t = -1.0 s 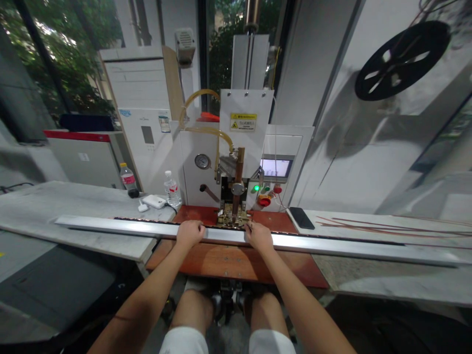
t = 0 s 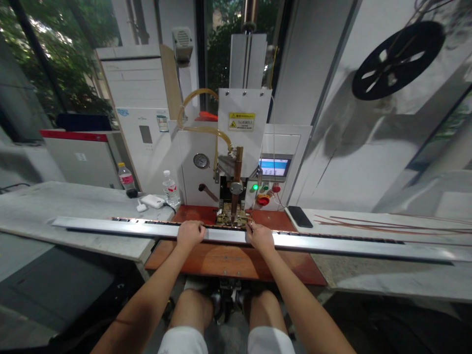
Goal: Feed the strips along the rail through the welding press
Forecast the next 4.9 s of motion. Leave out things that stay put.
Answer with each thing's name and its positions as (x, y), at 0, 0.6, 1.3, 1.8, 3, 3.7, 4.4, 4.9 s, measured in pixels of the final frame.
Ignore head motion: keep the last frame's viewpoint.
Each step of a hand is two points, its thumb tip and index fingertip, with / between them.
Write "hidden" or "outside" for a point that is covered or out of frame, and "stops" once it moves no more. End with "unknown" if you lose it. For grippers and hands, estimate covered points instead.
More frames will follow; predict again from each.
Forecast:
left hand: (202, 226)/(203, 226) (204, 226)/(204, 226) (206, 227)/(207, 226) (207, 226)/(207, 226) (210, 224)/(209, 228) stops

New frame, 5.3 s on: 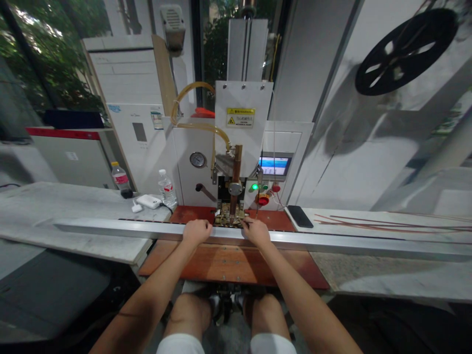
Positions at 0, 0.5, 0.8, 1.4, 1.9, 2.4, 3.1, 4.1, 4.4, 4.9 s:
left hand: (209, 224)/(207, 228) (205, 223)/(209, 224) (198, 220)/(201, 222) (200, 223)/(196, 228) stops

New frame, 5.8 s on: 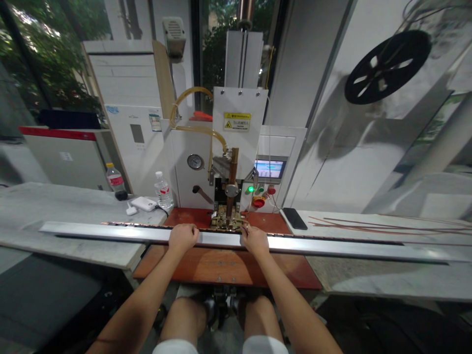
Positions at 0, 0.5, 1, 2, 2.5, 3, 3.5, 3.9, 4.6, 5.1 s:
left hand: (195, 228)/(194, 232) (198, 228)/(196, 232) (200, 229)/(198, 232) (203, 229)/(202, 233) stops
right hand: (243, 228)/(244, 228) (245, 228)/(247, 228) (247, 228)/(249, 229) (251, 229)/(254, 232) (251, 228)/(253, 229) (250, 226)/(251, 228) (250, 225)/(251, 227) (249, 224)/(249, 225) (240, 223)/(242, 224) (239, 225)/(240, 227)

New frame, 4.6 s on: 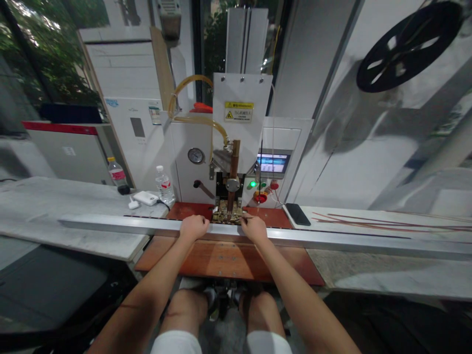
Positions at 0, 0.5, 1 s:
left hand: (206, 220)/(202, 225) (206, 220)/(203, 224) (198, 214)/(201, 218)

